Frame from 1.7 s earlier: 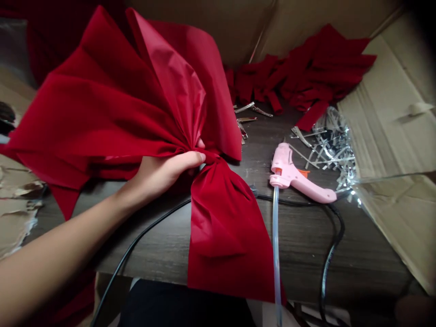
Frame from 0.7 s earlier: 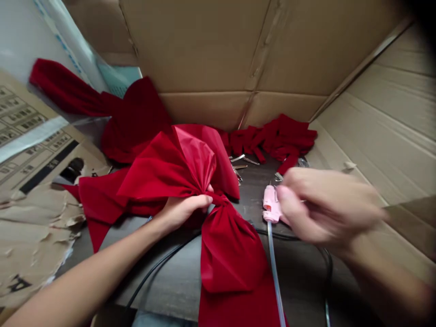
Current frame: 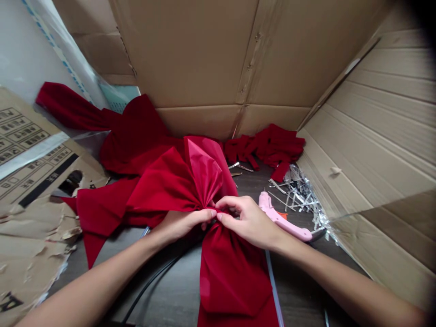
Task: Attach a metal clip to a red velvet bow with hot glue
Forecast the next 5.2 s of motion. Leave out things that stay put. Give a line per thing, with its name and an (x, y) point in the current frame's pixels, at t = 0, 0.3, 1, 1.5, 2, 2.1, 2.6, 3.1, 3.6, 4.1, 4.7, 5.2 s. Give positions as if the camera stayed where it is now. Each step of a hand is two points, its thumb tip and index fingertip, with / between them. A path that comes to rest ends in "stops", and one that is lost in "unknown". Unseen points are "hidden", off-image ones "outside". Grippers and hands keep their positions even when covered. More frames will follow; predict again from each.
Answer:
red velvet bow: (215, 216) (216, 218) (217, 215) (218, 218) (215, 203) (211, 212) (211, 220) (210, 223) (207, 222) (208, 229) (206, 234) (207, 235)
left hand: (215, 209)/(204, 225) (215, 211)/(202, 227) (218, 210)/(207, 226) (216, 217)/(209, 232) (222, 283)/(212, 275) (222, 261)/(215, 256) (209, 222)/(212, 217) (204, 221)/(208, 218) (201, 220)/(203, 217) (206, 231)/(204, 228) stops
right hand: (219, 214)/(213, 215) (218, 216)/(217, 216) (216, 216)/(216, 219) (216, 224)/(221, 222) (217, 205)/(217, 211) (214, 211)/(212, 216) (210, 238)/(208, 223) (230, 243)/(215, 237) (219, 245)/(208, 234) (206, 234)/(212, 237) (212, 235)/(215, 232) (217, 234)/(218, 232)

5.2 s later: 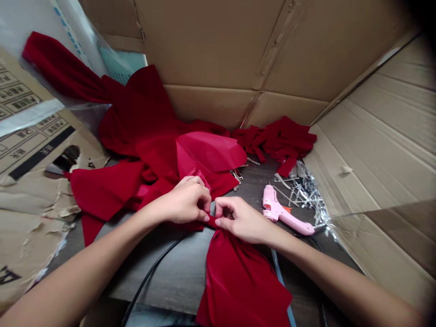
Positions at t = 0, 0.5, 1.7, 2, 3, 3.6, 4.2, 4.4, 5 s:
pink hot glue gun: (279, 211) (279, 211) (278, 204) (274, 203) (298, 164) (301, 193) (288, 208) (294, 202) (296, 206)
silver metal hair clip: hidden hidden hidden hidden (255, 167) (250, 214) (252, 227) (255, 227) (255, 231)
left hand: (208, 220)/(205, 216) (207, 219)/(203, 217) (220, 189)/(217, 190) (238, 169)/(239, 171) (250, 168)/(251, 165) (242, 223)/(248, 229) (246, 233)/(238, 253) (246, 237)/(262, 228) (252, 247)/(265, 212)
right hand: (220, 221)/(221, 220) (214, 221)/(218, 219) (272, 210)/(283, 209) (275, 220)/(283, 207) (288, 173)/(294, 170) (266, 207)/(273, 210) (256, 224)/(264, 223) (260, 219)/(267, 219) (258, 222)/(268, 226)

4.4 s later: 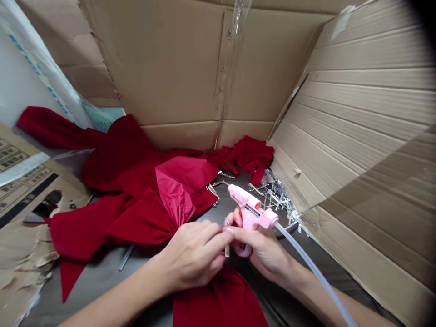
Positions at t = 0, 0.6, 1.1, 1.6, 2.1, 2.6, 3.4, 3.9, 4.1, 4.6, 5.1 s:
pink hot glue gun: (252, 210) (253, 214) (252, 214) (259, 212) (252, 225) (246, 229) stops
silver metal hair clip: (227, 239) (227, 242) (227, 243) (209, 217) (202, 207) stops
left hand: (222, 251)/(231, 239) (228, 260)/(233, 223) (231, 262)/(232, 222) (217, 232)/(211, 199) (214, 224)/(203, 190) (214, 226)/(205, 192) (215, 228)/(206, 193) (215, 228)/(205, 193) (215, 227)/(205, 193) stops
right hand: (227, 230)/(237, 229) (226, 233)/(237, 236) (226, 233)/(236, 235) (236, 223)/(232, 221) (231, 236)/(231, 244) (228, 240)/(229, 250) (227, 239)/(230, 251) (226, 240)/(230, 253) stops

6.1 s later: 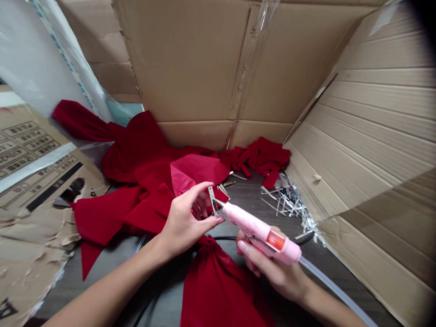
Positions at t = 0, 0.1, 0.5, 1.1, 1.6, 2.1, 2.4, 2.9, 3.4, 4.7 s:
silver metal hair clip: (213, 203) (213, 202) (213, 201) (212, 200) (210, 198) (209, 197) stops
left hand: (224, 218)/(214, 186) (224, 218)/(214, 186) (222, 217)/(214, 185) (222, 215)/(213, 184) (220, 212)/(211, 182) (218, 212)/(210, 180) stops
right hand: (238, 243)/(241, 253) (238, 242)/(242, 253) (238, 243)/(239, 251) (237, 244)/(242, 255) (238, 247)/(244, 259) (236, 246)/(243, 259) (237, 247)/(242, 259) (237, 248)/(245, 263) (237, 248)/(242, 261) (237, 249)/(224, 240)

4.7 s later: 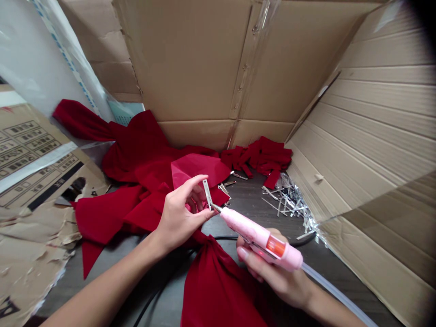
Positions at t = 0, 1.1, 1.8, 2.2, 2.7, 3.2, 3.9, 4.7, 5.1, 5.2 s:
pink hot glue gun: (260, 237) (252, 207) (260, 210) stops
silver metal hair clip: (208, 194) (211, 198) (232, 224) (242, 241) (246, 249) (245, 242) (247, 246) stops
left hand: (217, 209)/(209, 178) (222, 217)/(212, 177) (239, 251)/(238, 200) (249, 276)/(254, 214) (252, 289)/(260, 222) (252, 281)/(258, 216) (255, 289)/(260, 219) stops
right hand: (238, 249)/(225, 240) (261, 215)/(257, 213) (246, 223)/(239, 223) (246, 248)/(235, 248) (248, 259)/(236, 255) (247, 249)/(237, 249) (249, 259)/(237, 252) stops

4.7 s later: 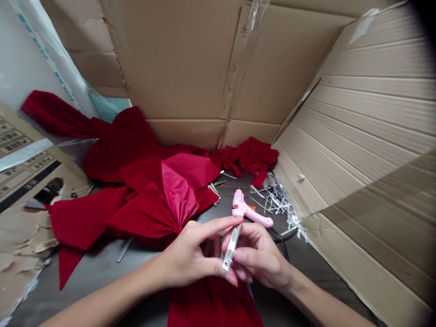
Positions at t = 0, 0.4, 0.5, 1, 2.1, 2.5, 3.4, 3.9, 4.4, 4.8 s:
red velvet bow: (191, 238) (191, 238) (191, 238) (191, 238) (191, 238) (191, 238) (191, 238) (197, 236) (211, 211) (213, 216)
silver metal hair clip: (232, 247) (232, 247) (232, 247) (231, 247) (230, 245) (236, 242) (233, 242) (230, 237) (240, 228) (236, 229)
left hand: (240, 289)/(244, 220) (240, 288)/(245, 221) (240, 287)/(245, 221) (240, 287)/(243, 221) (238, 280)/(239, 215) (211, 232)/(216, 201) (175, 263)/(178, 247) (193, 242)/(193, 241) (216, 217)/(208, 221) (212, 216)/(214, 213)
right hand: (234, 257)/(226, 250) (233, 259)/(225, 253) (233, 260)/(224, 253) (231, 258)/(224, 256) (230, 255)/(220, 256) (235, 252)/(227, 253) (232, 254)/(223, 254) (230, 249)/(222, 249) (239, 234)/(233, 237) (234, 237)/(233, 242)

